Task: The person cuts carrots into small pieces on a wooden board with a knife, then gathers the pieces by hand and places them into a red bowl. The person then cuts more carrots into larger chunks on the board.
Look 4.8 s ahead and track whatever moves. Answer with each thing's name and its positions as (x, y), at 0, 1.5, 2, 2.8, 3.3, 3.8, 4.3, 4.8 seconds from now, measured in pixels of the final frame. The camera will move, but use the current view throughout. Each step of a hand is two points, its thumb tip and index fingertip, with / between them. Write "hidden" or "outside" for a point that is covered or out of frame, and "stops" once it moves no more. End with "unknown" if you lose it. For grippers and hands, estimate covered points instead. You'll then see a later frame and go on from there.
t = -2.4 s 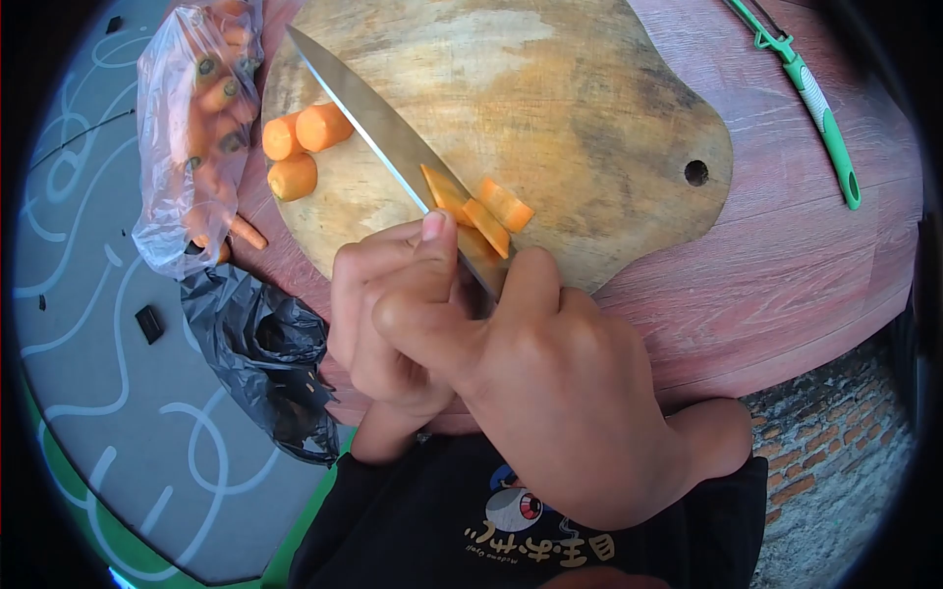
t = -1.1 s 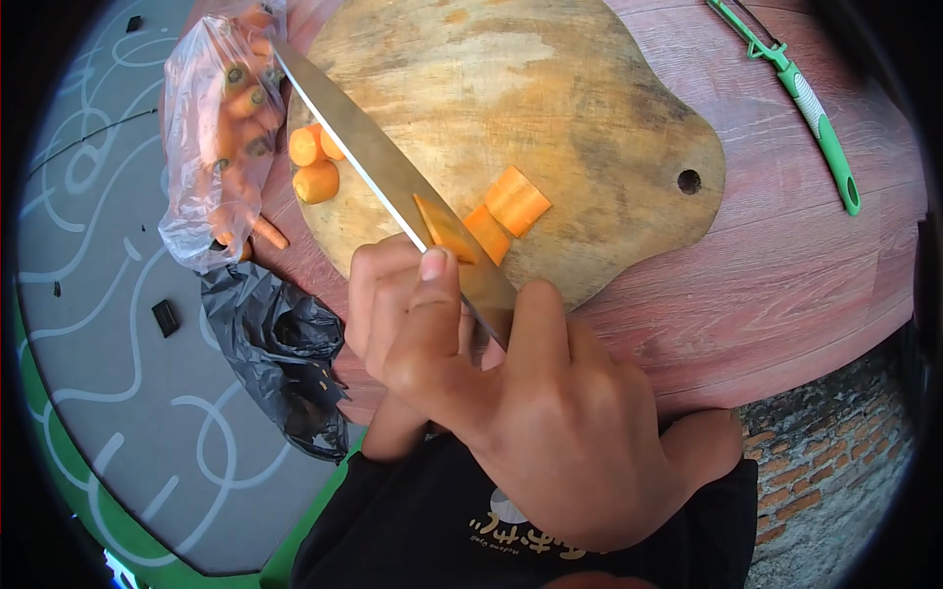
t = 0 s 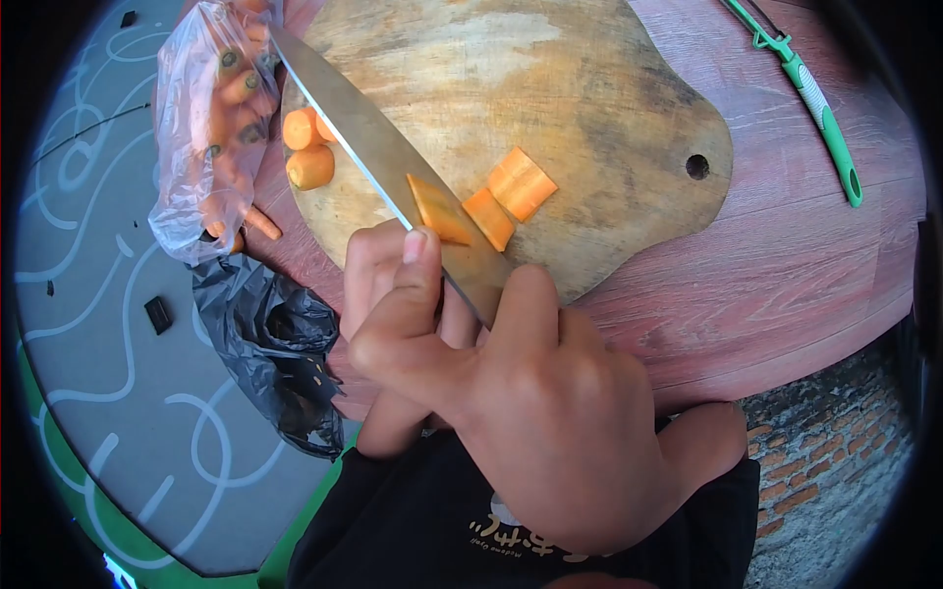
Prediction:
large steel chef's knife: (435, 224) (440, 196) (448, 188) (534, 228) (614, 168) (643, 158) (633, 259) (645, 280)
left hand: (473, 287)/(462, 264) (451, 236)/(418, 204) (482, 245)/(427, 192) (464, 261)/(443, 253) stops
right hand: (440, 298)/(418, 287) (473, 300)/(430, 293) (468, 293)/(433, 261) (527, 250)/(552, 198) (581, 195)/(608, 189) (623, 190)/(652, 142) (593, 306)/(614, 174) (603, 334)/(611, 162)

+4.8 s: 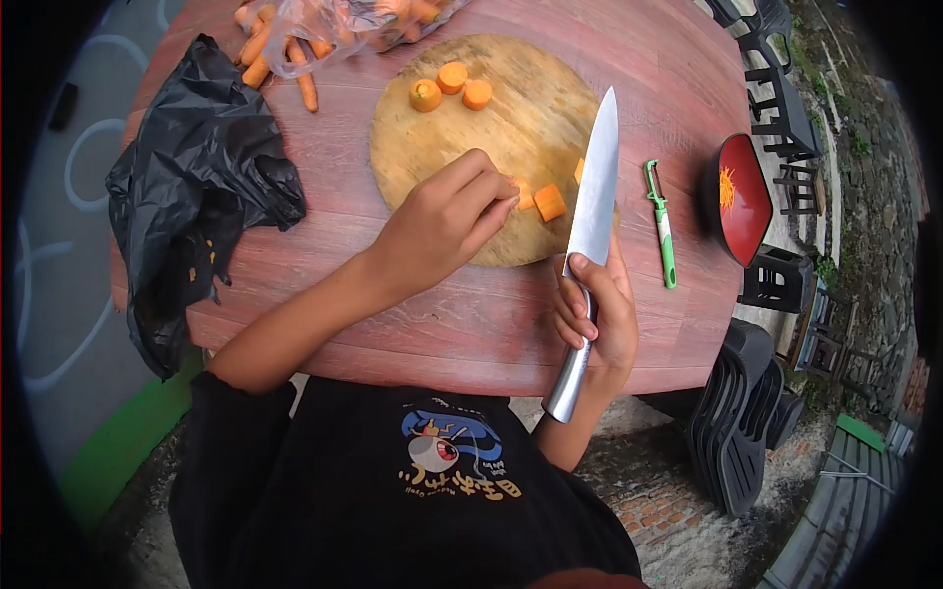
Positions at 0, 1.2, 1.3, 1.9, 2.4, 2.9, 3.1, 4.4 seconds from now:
large steel chef's knife: (588, 247) (559, 313) (556, 312) (557, 250) (537, 213) (515, 206) (506, 205) (498, 194)
right hand: (573, 258)/(584, 203) (564, 348)/(577, 290) (560, 353)/(570, 294) (553, 289)/(576, 245) (529, 266)/(541, 245) (516, 288)/(534, 248) (512, 282)/(528, 254) (507, 266)/(522, 239)

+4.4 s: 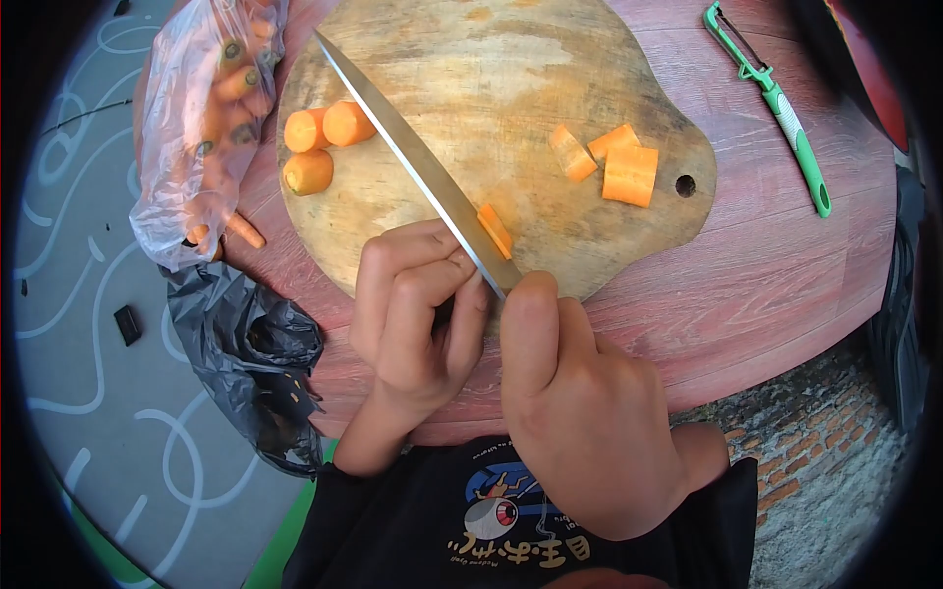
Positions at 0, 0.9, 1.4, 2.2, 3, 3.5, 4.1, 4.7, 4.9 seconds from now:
large steel chef's knife: (471, 236) (481, 209) (518, 205) (665, 249) (509, 295) (501, 289) (497, 279) (488, 261) (484, 257)
right hand: (535, 336)/(537, 293) (519, 306)/(528, 286) (547, 288)/(561, 259) (662, 302)/(719, 181) (539, 397)/(494, 309) (526, 398)/(480, 324) (512, 366)/(466, 302) (501, 347)/(457, 273) (500, 345)/(459, 276)

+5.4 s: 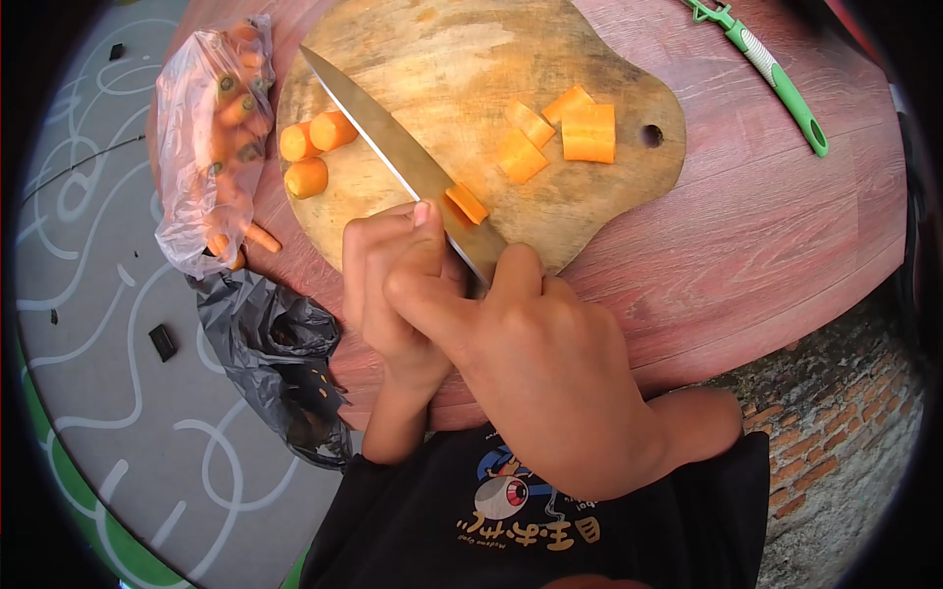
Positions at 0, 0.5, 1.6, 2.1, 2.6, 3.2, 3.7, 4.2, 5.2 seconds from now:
large steel chef's knife: (457, 224) (432, 151) (643, 206) (792, 223) (776, 222) (768, 227) (765, 221) (656, 308) (601, 353)
carrot chunk: (466, 203) hidden (441, 219) hidden hidden (444, 241) (444, 241) (458, 234) (462, 233)
flat carrot slice: (567, 103) (567, 103) (567, 103) (567, 103) (548, 89) (557, 106) stops
left hand: (454, 241)/(434, 212) (452, 228)/(435, 220) (440, 239)/(413, 229) (517, 176)/(526, 66) (539, 105)/(557, 42) (557, 108)/(548, 85) (454, 221)/(418, 135) (476, 260)/(457, 246) (470, 241)/(443, 223)
right hand: (477, 307)/(442, 279) (487, 278)/(454, 204) (608, 236)/(608, 185) (768, 230)/(775, 199) (753, 236)/(759, 204) (742, 234)/(750, 215) (741, 230)/(746, 207) (648, 365)/(659, 252) (609, 401)/(605, 302)

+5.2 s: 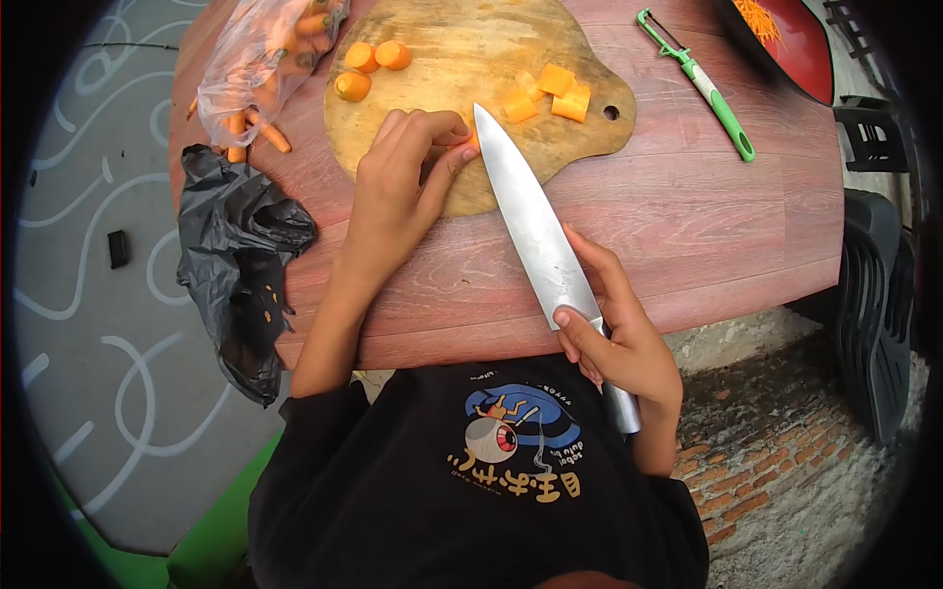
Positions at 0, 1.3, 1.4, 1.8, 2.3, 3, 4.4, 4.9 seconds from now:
large steel chef's knife: (554, 272) (567, 259) (564, 258) (555, 248) (538, 235) (509, 225) (502, 257) (496, 254)
carrot chunk: (469, 141) (472, 142) (470, 140) (467, 140) (465, 143) (456, 146) (441, 164) (440, 161)
left hand: (471, 152)/(459, 129) (467, 151)/(452, 129) (467, 150)/(452, 128) (464, 145)/(449, 126) (462, 145)/(442, 122) (456, 147)/(435, 122) (429, 170)/(415, 89) (430, 167)/(416, 86)
right hand: (557, 319)/(561, 230) (571, 309)/(568, 222) (570, 306)/(566, 217) (557, 297)/(560, 206) (531, 279)/(542, 191) (488, 251)/(516, 165) (482, 276)/(513, 193) (477, 279)/(510, 196)

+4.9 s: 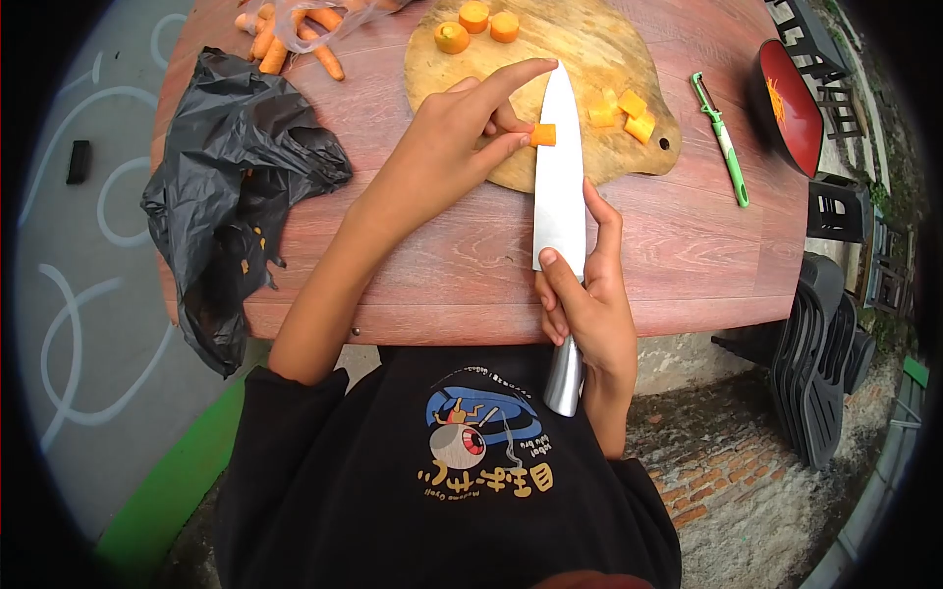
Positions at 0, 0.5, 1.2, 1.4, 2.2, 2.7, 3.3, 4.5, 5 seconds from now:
large steel chef's knife: (560, 236) (557, 230) (552, 222) (551, 220) (545, 213) (539, 207) (529, 198) (710, 212) (702, 206)
carrot chunk: (542, 135) (541, 133) (541, 129) (539, 129) (539, 129) (539, 129) (550, 129) (560, 145) (552, 161)
right hand: (543, 254)/(578, 187) (540, 245)/(577, 180) (531, 228)/(572, 173) (531, 228)/(571, 173) (526, 221)/(567, 165) (518, 208)/(563, 156) (509, 201)/(562, 147) (702, 211)/(703, 191) (694, 206)/(696, 187)

